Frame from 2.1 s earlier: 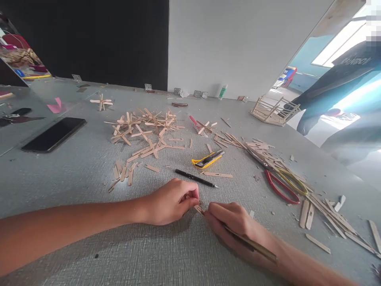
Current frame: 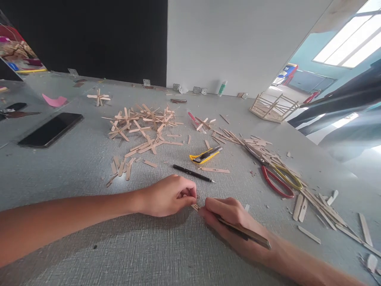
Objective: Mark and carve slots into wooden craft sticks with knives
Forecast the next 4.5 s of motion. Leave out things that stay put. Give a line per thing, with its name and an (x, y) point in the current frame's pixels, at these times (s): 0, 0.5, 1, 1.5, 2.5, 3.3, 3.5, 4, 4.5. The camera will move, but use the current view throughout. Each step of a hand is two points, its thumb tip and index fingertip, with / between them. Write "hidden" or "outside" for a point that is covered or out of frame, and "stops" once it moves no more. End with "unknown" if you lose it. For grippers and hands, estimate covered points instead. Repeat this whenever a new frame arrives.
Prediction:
wooden craft stick with marked slot: (197, 208) (197, 209) (204, 212) (199, 208) (203, 207) (186, 163) (186, 161) (188, 163) (191, 165)
slim yellow craft knife: (239, 229) (239, 228) (246, 222) (239, 238) (235, 183) (239, 171) (235, 168) (221, 171) (219, 173)
left hand: (197, 202)/(193, 208) (197, 202)/(192, 208) (199, 201)/(193, 210) (198, 201)/(193, 208) (197, 198)/(191, 206) (186, 167)/(183, 175) (184, 165)/(182, 173) (186, 167)/(183, 175) (186, 168)/(184, 177)
right hand: (203, 214)/(217, 230) (204, 211)/(219, 225) (208, 203)/(222, 222) (204, 218)/(220, 229) (228, 183)/(229, 156) (230, 174)/(243, 151) (230, 171)/(229, 153) (225, 176)/(213, 173) (222, 177)/(209, 176)

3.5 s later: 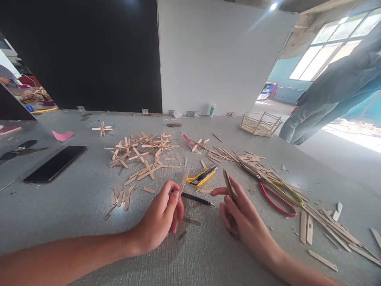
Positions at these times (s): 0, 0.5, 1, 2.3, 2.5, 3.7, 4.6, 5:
wooden craft stick with marked slot: (182, 186) (184, 188) (188, 189) (199, 220) (199, 220) (199, 219) (194, 205) (196, 210)
slim yellow craft knife: (230, 189) (216, 193) (215, 196) hidden hidden hidden (206, 215) (218, 233)
left hand: (180, 190)/(180, 198) (183, 192)/(181, 200) (183, 193)/(182, 202) (193, 212)/(186, 226) (192, 213)/(184, 227) (194, 217)/(180, 227) (189, 201)/(183, 218) (188, 205)/(183, 222)
right hand: (224, 193)/(223, 173) (220, 199)/(210, 196) (217, 199)/(207, 199) (223, 228)/(207, 217) (228, 230)/(208, 218) (226, 234)/(204, 215) (243, 249)/(215, 220) (232, 253)/(212, 227)

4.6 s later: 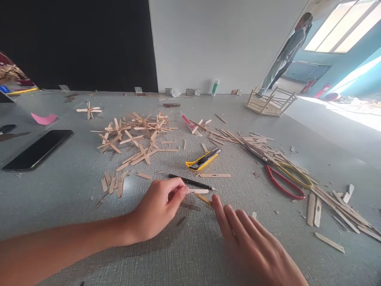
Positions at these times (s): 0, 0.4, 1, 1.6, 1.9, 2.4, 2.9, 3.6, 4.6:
wooden craft stick with marked slot: (194, 191) (196, 195) (197, 195) (195, 183) (187, 178) (188, 176) (192, 175) (182, 169) (188, 174)
slim yellow craft knife: (207, 201) (220, 220) (217, 215) (217, 202) (208, 206) (203, 204) (214, 197) (220, 201) (218, 203)
left hand: (188, 187)/(182, 204) (187, 191)/(182, 209) (189, 191)/(181, 207) (188, 183)/(186, 201) (191, 191)/(183, 215) (191, 187)/(182, 214) (194, 183)/(193, 199) (187, 175)/(191, 188) (191, 184)/(191, 202)
right hand: (248, 235)/(217, 206) (236, 242)/(213, 213) (224, 227)/(206, 203) (216, 196)/(203, 197) (206, 207)/(193, 195) (205, 215)/(187, 193) (212, 195)/(196, 200) (227, 206)/(207, 198) (225, 211)/(209, 190)

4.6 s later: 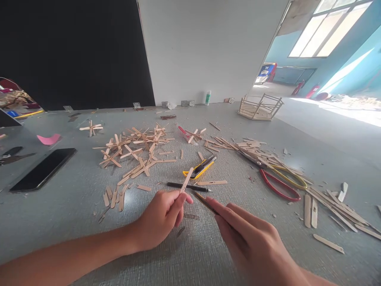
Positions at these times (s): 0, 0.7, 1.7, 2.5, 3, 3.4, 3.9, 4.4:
wooden craft stick with marked slot: (185, 184) (185, 187) (182, 187) (185, 182) (173, 174) (176, 189) (176, 194) (179, 196)
slim yellow craft knife: (213, 210) (200, 211) (208, 220) (198, 202) (212, 191) (209, 199) (208, 203) (208, 206)
left hand: (188, 193)/(189, 211) (186, 200)/(178, 222) (185, 197)/(180, 221) (188, 189)/(179, 220) (177, 182)/(185, 193) (179, 199)/(200, 221) (181, 209)/(208, 223) unknown
right hand: (221, 218)/(205, 198) (215, 236)/(196, 205) (207, 222)/(188, 206) (214, 221)/(192, 204) (221, 204)/(211, 187) (214, 204)/(206, 194) (212, 207)/(204, 198) (212, 210)/(201, 202)

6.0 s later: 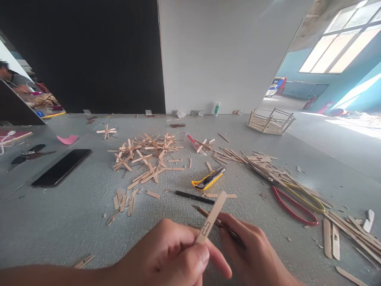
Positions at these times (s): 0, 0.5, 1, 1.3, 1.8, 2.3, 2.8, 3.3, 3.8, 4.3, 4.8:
wooden craft stick with marked slot: (208, 226) (213, 257) outside outside outside outside outside (211, 247) (205, 255) stops
slim yellow craft knife: (220, 224) (223, 225) (227, 205) (226, 202) (227, 208) (216, 203) stops
large yellow and black utility knife: (210, 179) (210, 179) (210, 179) (212, 180) (189, 185) (211, 187) (311, 223) (289, 250) (284, 262) (282, 268) (283, 274)
black pen: (196, 198) (196, 198) (196, 198) (202, 200) (191, 213) (157, 197) (171, 196) stops
right hand: (221, 227)/(207, 217) (222, 227)/(208, 216) (232, 206)/(222, 190) (231, 208)/(224, 189) (233, 210)/(228, 188) (231, 214)/(235, 184) (268, 194)/(248, 186) (227, 239)/(230, 244) (218, 243)/(225, 250) (216, 244)/(223, 254) (213, 241)/(227, 264)

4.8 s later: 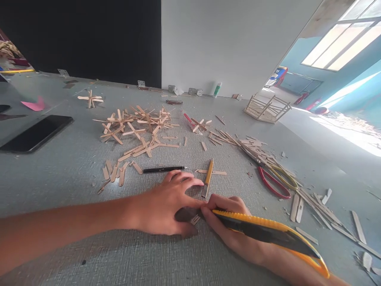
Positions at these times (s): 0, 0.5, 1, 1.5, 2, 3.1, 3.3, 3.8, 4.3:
large yellow and black utility knife: (265, 232) (269, 235) (269, 230) (268, 237) (268, 239) (273, 241) (271, 237) stops
left hand: (195, 236)/(210, 216) (202, 236)/(208, 217) (201, 233)/(210, 214) (202, 231)/(208, 215) (202, 228)/(202, 222) (198, 229)/(205, 220) (201, 230)/(210, 218) (201, 228)/(214, 216) (200, 224)/(209, 219)

